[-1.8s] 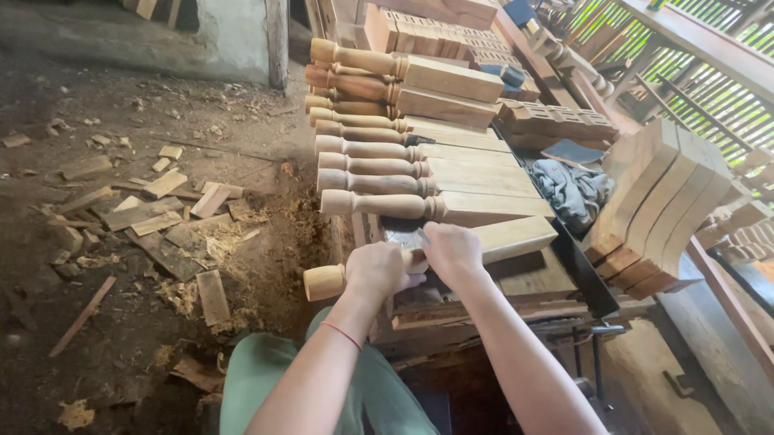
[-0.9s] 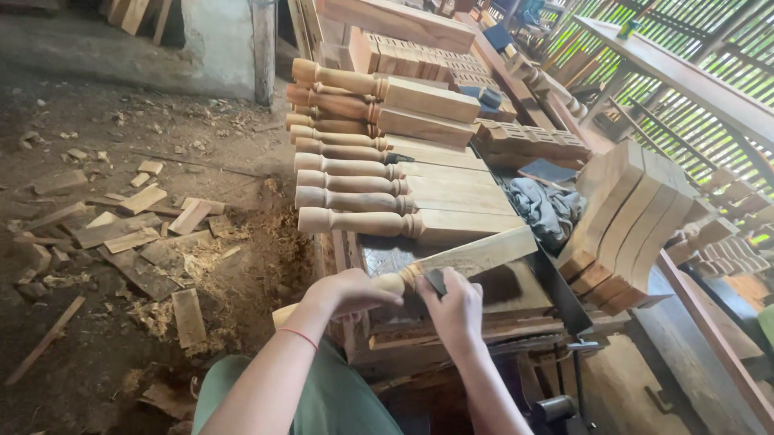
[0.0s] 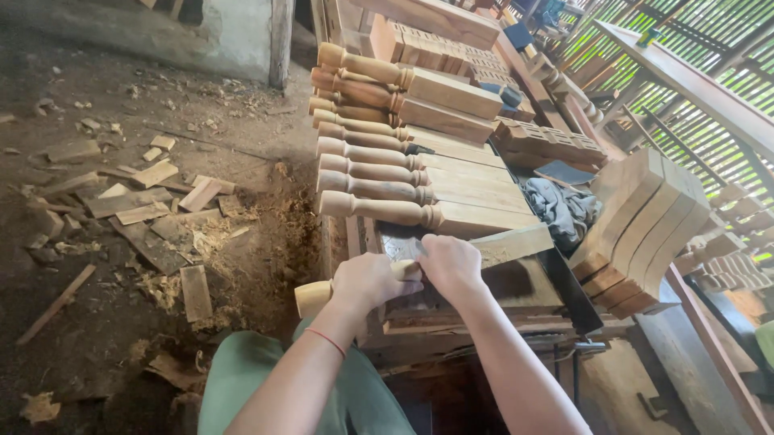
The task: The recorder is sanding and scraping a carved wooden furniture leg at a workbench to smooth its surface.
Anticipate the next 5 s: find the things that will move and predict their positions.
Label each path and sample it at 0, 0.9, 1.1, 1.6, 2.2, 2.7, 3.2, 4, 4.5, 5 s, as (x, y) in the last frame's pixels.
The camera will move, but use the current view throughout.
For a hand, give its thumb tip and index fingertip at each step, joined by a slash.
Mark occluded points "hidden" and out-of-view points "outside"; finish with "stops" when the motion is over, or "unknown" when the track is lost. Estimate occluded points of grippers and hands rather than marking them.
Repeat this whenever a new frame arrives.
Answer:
turned wooden furniture leg: (423, 268) (424, 265) (426, 268) (423, 269) (426, 264) (424, 265) (420, 269) (426, 282) stops
small folded gray sandpaper: (421, 248) (412, 245) (410, 237) (416, 251) (414, 242) (412, 235) (419, 247) (448, 289) (441, 270) (469, 303)
left hand: (406, 290)/(384, 283) (409, 284)/(386, 285) (407, 290)/(384, 283) (408, 287)/(379, 284) (402, 291)/(373, 296) (405, 289)/(378, 292) (416, 289)/(380, 283) (418, 309)/(385, 294) stops
right hand: (420, 257)/(430, 255) (425, 250)/(424, 254) (421, 251)/(422, 250) (414, 255)/(426, 264) (408, 247)/(419, 249) (407, 246)/(418, 242) (407, 254)/(418, 248) (432, 282)/(443, 266) (429, 272)/(435, 256) (457, 300)/(465, 283)

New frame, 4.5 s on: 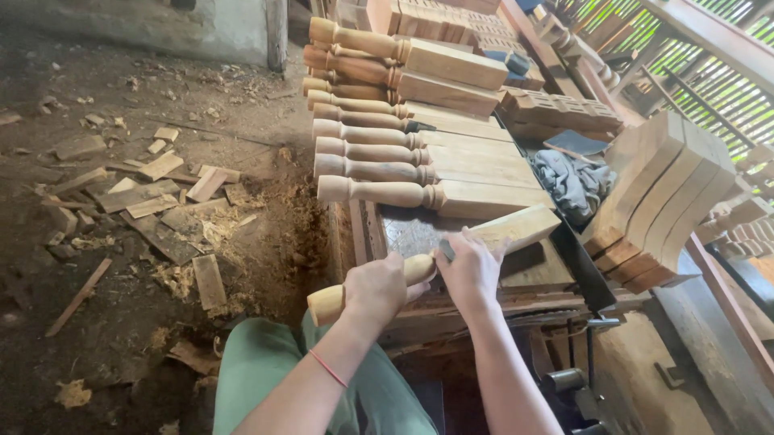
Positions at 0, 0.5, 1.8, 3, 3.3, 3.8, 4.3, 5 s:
small folded gray sandpaper: (446, 250) (476, 283) (464, 294) (424, 272) (428, 268) (425, 254) (414, 249) (416, 251)
left hand: (418, 287)/(391, 275) (422, 288)/(388, 276) (416, 293)/(385, 276) (392, 290)/(380, 278) (394, 284)/(382, 275) (390, 277)/(384, 276) (389, 276)/(384, 275) (407, 286)/(382, 277)
right hand: (434, 253)/(440, 237) (463, 281)/(472, 263) (454, 295)/(463, 283) (420, 277)/(448, 242) (422, 277)/(422, 260) (413, 256)/(419, 250) (417, 260)/(423, 252) (422, 260)/(429, 260)

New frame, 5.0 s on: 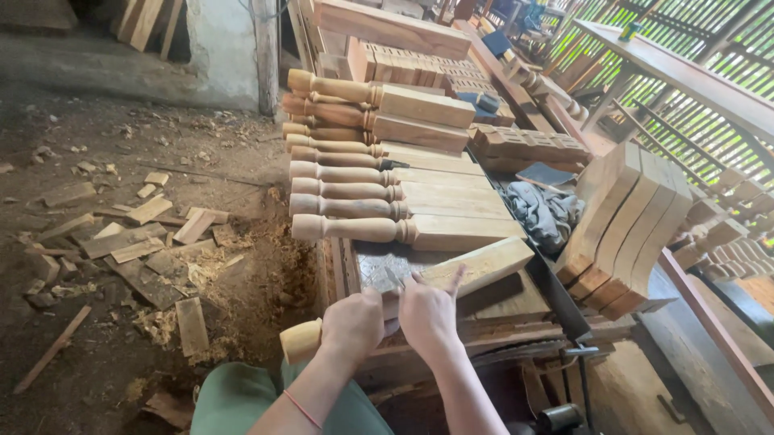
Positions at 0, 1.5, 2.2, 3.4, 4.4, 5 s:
small folded gray sandpaper: (395, 280) (443, 370) (392, 324) (384, 314) (388, 301) (394, 301)
left hand: (389, 316)/(364, 308) (401, 314)/(415, 293) (360, 339)/(338, 319) (319, 359)/(305, 340) (324, 361)/(308, 348) (317, 311)/(324, 301)
right hand: (400, 289)/(408, 289) (436, 375)/(431, 349) (398, 332)/(394, 313) (388, 312)/(386, 298) (394, 314)/(390, 302) (393, 314)/(396, 298)

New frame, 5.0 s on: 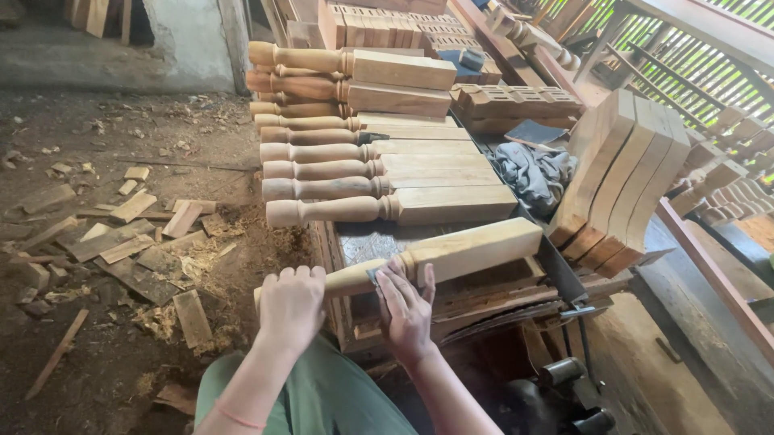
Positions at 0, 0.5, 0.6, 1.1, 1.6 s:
turned wooden furniture leg: (397, 268) (405, 267) (400, 261) (395, 251) (398, 251)
small folded gray sandpaper: (377, 277) (367, 278) (367, 272) (354, 246) (359, 245)
left hand: (303, 294)/(309, 283) (331, 268)/(330, 268) (333, 273)/(330, 271) stops
right hand: (377, 290)/(379, 274) (373, 289)/(370, 273) (372, 281)/(367, 268) (362, 253)/(359, 241) (363, 255)/(362, 245)

